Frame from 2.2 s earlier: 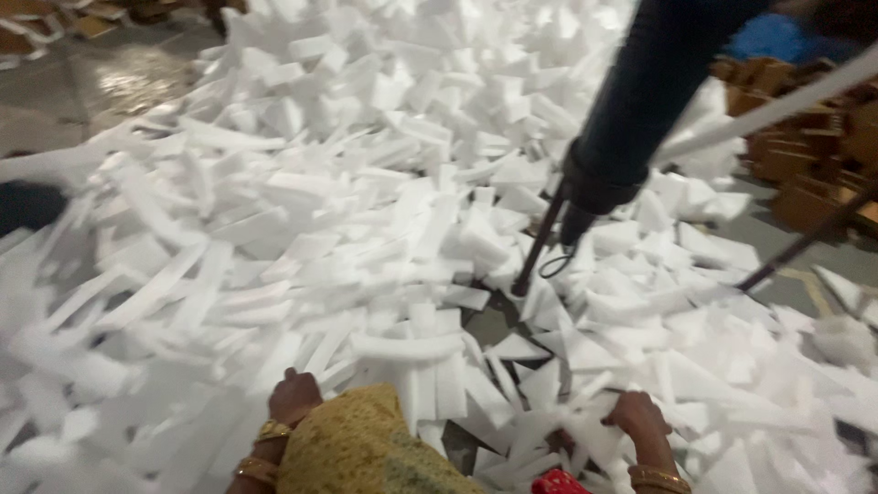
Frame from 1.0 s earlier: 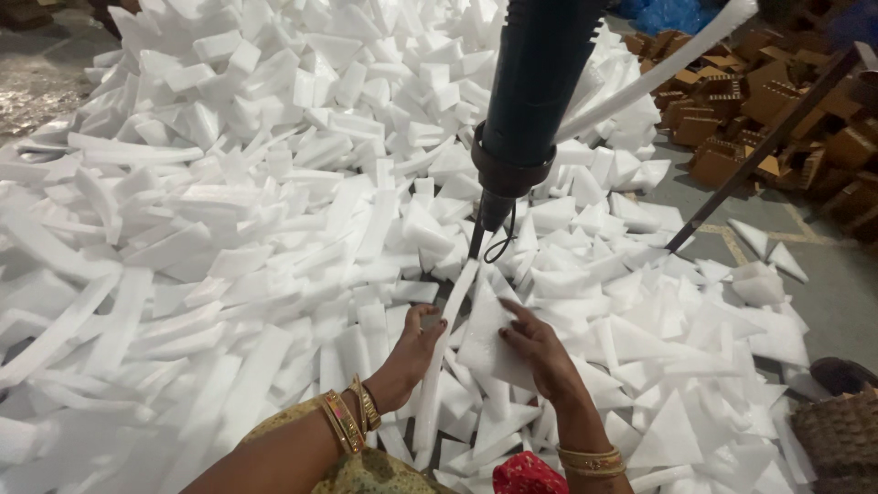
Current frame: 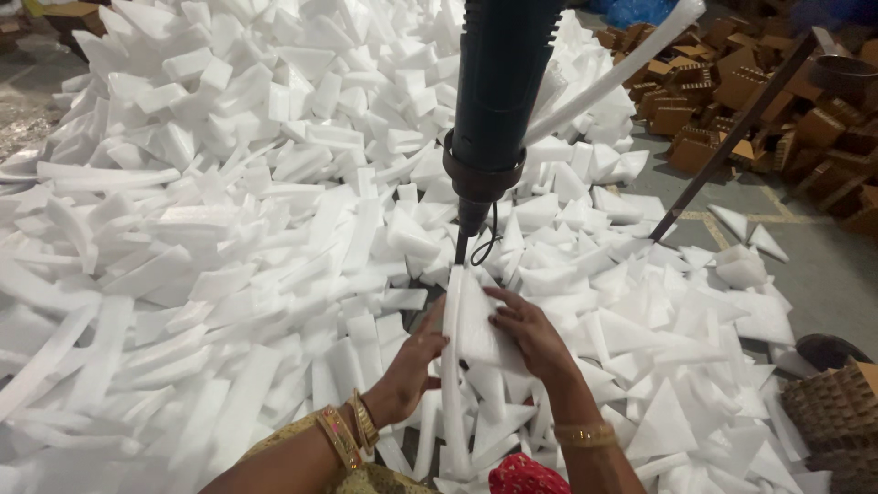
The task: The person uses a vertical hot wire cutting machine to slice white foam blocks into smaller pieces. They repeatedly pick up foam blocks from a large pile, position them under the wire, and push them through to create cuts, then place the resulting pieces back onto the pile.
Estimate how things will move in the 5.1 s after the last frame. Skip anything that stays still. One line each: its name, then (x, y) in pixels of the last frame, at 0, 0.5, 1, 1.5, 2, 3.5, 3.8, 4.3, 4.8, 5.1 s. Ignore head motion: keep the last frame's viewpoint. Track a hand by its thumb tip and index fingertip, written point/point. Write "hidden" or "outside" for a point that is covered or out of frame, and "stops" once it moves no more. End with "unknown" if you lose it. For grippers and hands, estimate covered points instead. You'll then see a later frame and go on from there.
long white foam strip: (454, 368) (470, 327) (446, 390) (392, 354) (387, 360) (450, 391) (450, 392) (452, 377) (457, 318) (436, 377)
white foam triangle: (486, 329) (492, 280) (479, 342) (418, 372) (398, 405) (484, 414) (486, 418) (489, 399) (492, 346) (471, 395)
white foam triangle: hidden hidden hidden hidden (574, 379) (485, 346) (483, 350) (482, 333) (487, 280) (464, 329)
left hand: (444, 338)/(445, 298) (451, 277)/(452, 245) (444, 355)/(441, 312) (386, 303)/(397, 310) (396, 332)/(397, 318) (453, 360)/(438, 310) (452, 356)/(437, 311) (447, 331)/(443, 298) (448, 272)/(453, 247) (430, 327)/(432, 299)
right hand: (491, 318)/(482, 290) (497, 263)/(487, 240) (482, 329)/(474, 301) (443, 374)/(440, 366) (548, 394)/(570, 381) (497, 345)/(486, 318) (496, 348)/(484, 321) (497, 330)/(485, 305) (505, 274)/(493, 249) (482, 322)/(470, 298)

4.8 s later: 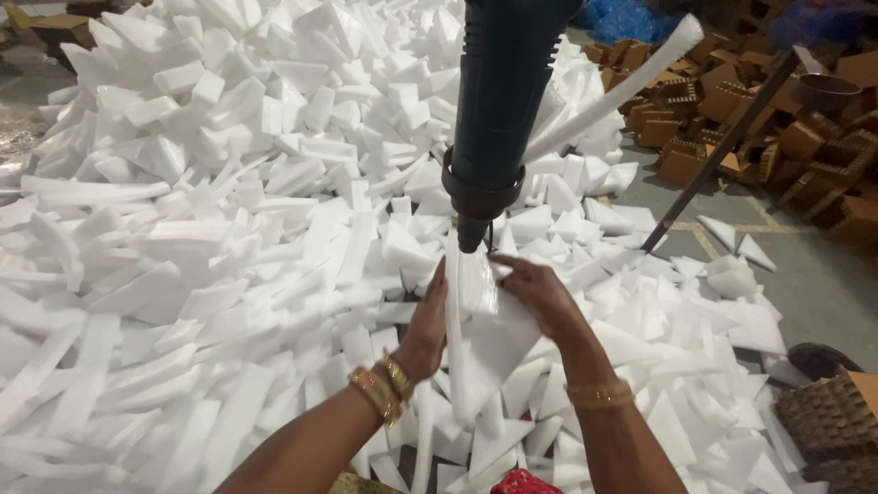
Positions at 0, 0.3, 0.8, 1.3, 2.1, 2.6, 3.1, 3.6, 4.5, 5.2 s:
long white foam strip: (456, 329) (436, 390) (365, 366) hidden hidden hidden hidden hidden hidden hidden
white foam triangle: (491, 357) (471, 407) (388, 397) hidden hidden hidden hidden hidden hidden hidden
white foam triangle: (486, 291) (464, 340) (397, 317) hidden hidden hidden hidden hidden hidden hidden
long white foam strip: hidden hidden hidden hidden (312, 302) (427, 379) (442, 376) (428, 385) (446, 378) (438, 384)
white foam triangle: hidden hidden hidden hidden (531, 371) (473, 338) (478, 338) (467, 350) (477, 335) (469, 339)
left hand: (447, 283)/(451, 257) (430, 338)/(430, 310) (340, 314)/(342, 304) (227, 381)/(207, 366) (319, 367)/(288, 310) (431, 389)/(418, 323) (446, 352)/(430, 332) (430, 357)/(431, 317) (436, 326)/(454, 309) (433, 339)/(437, 311)
right hand: (503, 284)/(490, 260) (481, 333)/(469, 309) (501, 332)/(495, 319) (545, 433)/(558, 417) (560, 375)/(556, 366) (521, 331)/(516, 301) (477, 348)/(495, 320) (477, 352)/(476, 320) (486, 330)/(480, 304) (476, 331)/(468, 305)

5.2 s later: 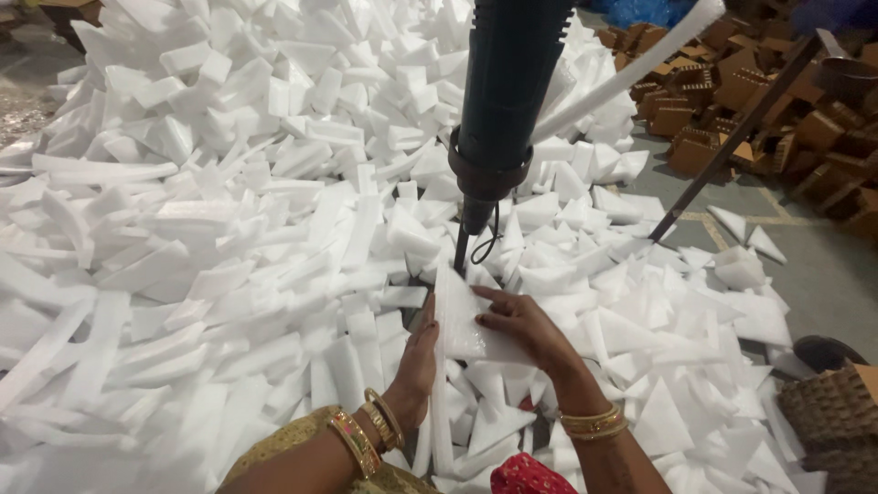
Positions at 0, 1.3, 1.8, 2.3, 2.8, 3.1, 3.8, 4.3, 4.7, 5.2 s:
long white foam strip: (440, 370) (385, 370) (405, 377) (421, 390) (430, 392) (435, 393) (450, 329) (424, 386) (366, 345) hidden
white foam triangle: (472, 327) (399, 408) (423, 415) (454, 412) (465, 415) (468, 415) (485, 353) (456, 407) (394, 374) hidden
white foam triangle: hidden hidden (522, 338) (461, 343) (464, 345) (469, 349) (482, 288) (457, 338) (401, 294) hidden
left hand: (436, 326)/(440, 298) (406, 333)/(405, 318) (417, 352)/(418, 319) (426, 345)/(420, 306) (433, 347)/(429, 306) (436, 347)/(433, 308) (444, 275)/(460, 260) (422, 330)/(427, 303) (368, 297)/(365, 289) (178, 390)/(180, 366)
right hand: (480, 319)/(472, 293) (560, 392)/(583, 378) (538, 350)/(542, 340) (479, 341)/(472, 315) (482, 349)/(471, 317) (484, 349)/(473, 317) (496, 285)/(488, 259) (470, 335)/(459, 306) (482, 322)/(473, 306) (541, 449)/(551, 420)

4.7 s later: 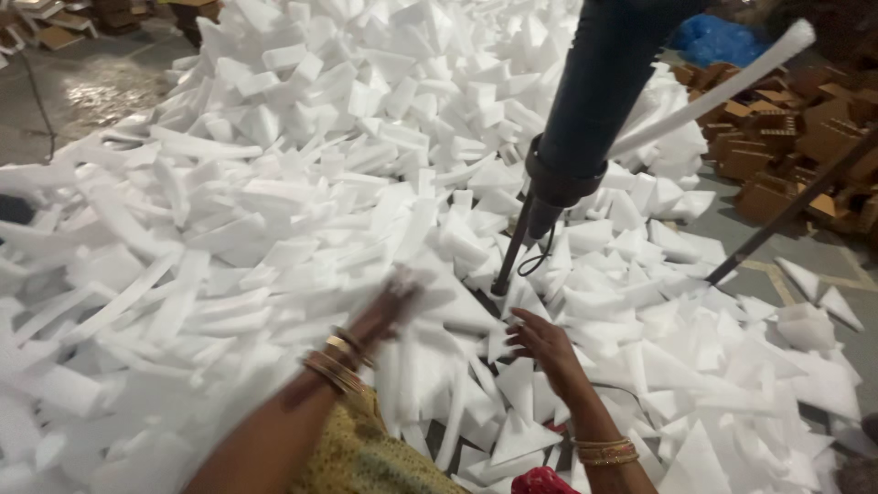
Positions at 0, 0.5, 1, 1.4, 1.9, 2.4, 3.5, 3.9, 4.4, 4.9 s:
long white foam strip: hidden hidden hidden (336, 292) (448, 364) (449, 371) (452, 386) (455, 387) (479, 363) (494, 328)
white foam triangle: hidden hidden (602, 424) (553, 381) (485, 314) (501, 342) (499, 345) (499, 344) (515, 329) (526, 288)
left hand: (415, 290)/(412, 283) (233, 351)/(237, 330) (315, 419)/(291, 403) (334, 335)/(318, 299) (455, 292)/(449, 270) (465, 304)/(467, 291) (468, 308)/(475, 301) (468, 308)/(474, 292) (479, 291)/(503, 287) (491, 261)/(505, 244)
right hand: (523, 329)/(515, 313) (564, 469)/(577, 443) (585, 461)/(590, 448) (576, 370)/(577, 362) (532, 352)/(525, 330) (517, 353)/(511, 315) (514, 354)/(509, 314) (516, 355)/(510, 314) (531, 334)/(523, 301) (541, 287)/(531, 263)

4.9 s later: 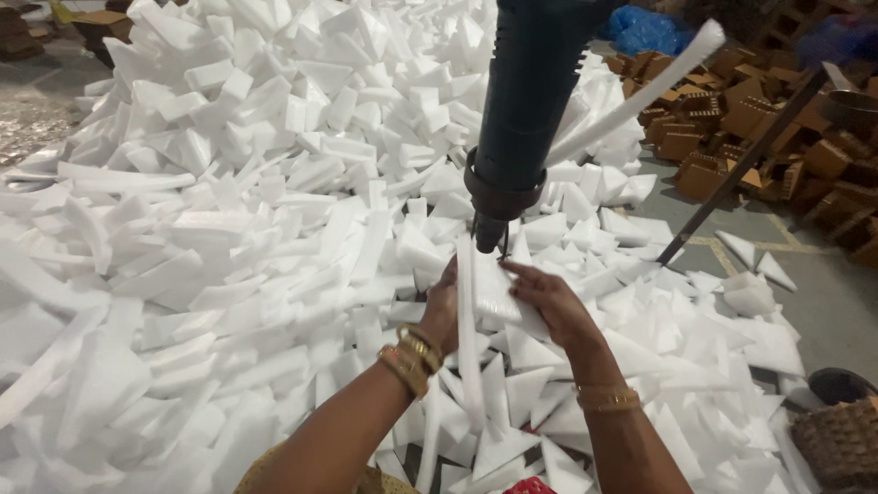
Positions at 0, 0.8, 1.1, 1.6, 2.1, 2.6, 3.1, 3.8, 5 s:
long white foam strip: (468, 336) (429, 331) (405, 340) (396, 345) (403, 349) (448, 377) (447, 391) (451, 385) (436, 403)
white foam triangle: (497, 292) (471, 348) (430, 366) (415, 376) (421, 386) (478, 408) (479, 419) (479, 416) (472, 419)
white foam triangle: hidden hidden hidden hidden (555, 433) (491, 339) (489, 340) (496, 353) (477, 352)
left hand: (459, 268)/(472, 249) (435, 313)/(448, 298) (414, 313)/(407, 298) (415, 308)/(417, 296) (420, 312)/(426, 307) (455, 335)/(438, 309) (463, 341)/(462, 304) (462, 332)/(464, 308) (438, 343)/(437, 316)
right hand: (511, 291)/(499, 266) (482, 361)/(481, 333) (481, 369)/(479, 352) (574, 429)/(576, 398) (567, 421)/(569, 407) (503, 339)/(518, 324) (496, 353)/(502, 321) (506, 352)/(501, 318) (488, 350)/(481, 320)

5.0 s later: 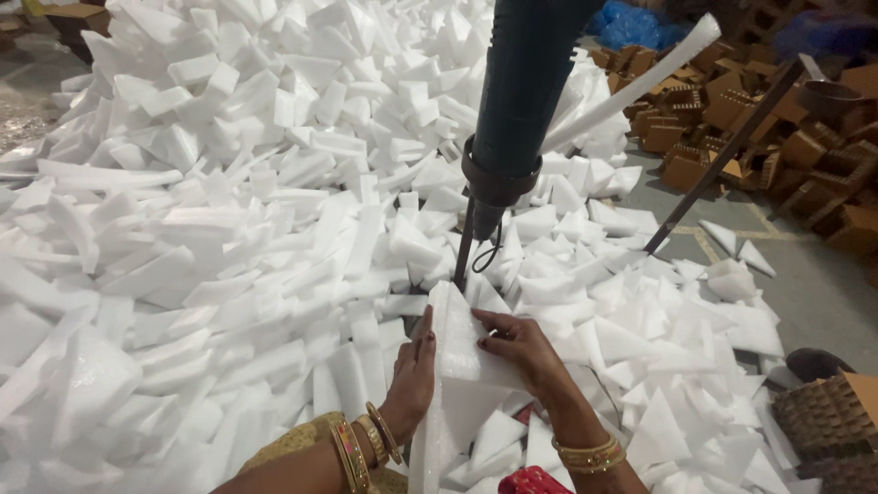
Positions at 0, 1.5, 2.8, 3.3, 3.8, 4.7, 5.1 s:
white foam triangle: (466, 412) (455, 433) hidden hidden hidden hidden hidden
white foam triangle: (469, 346) (473, 371) hidden hidden hidden hidden hidden
white foam triangle: hidden hidden hidden hidden hidden (504, 347) (462, 336)
left hand: (431, 338)/(428, 311) (447, 333)/(447, 300) (424, 398)/(409, 358) unknown
right hand: (480, 343)/(472, 314) (475, 360)/(467, 319) (531, 367)/(535, 350) (531, 479)/(545, 449) outside/(523, 435) (527, 346)/(551, 323) (490, 355)/(499, 342)

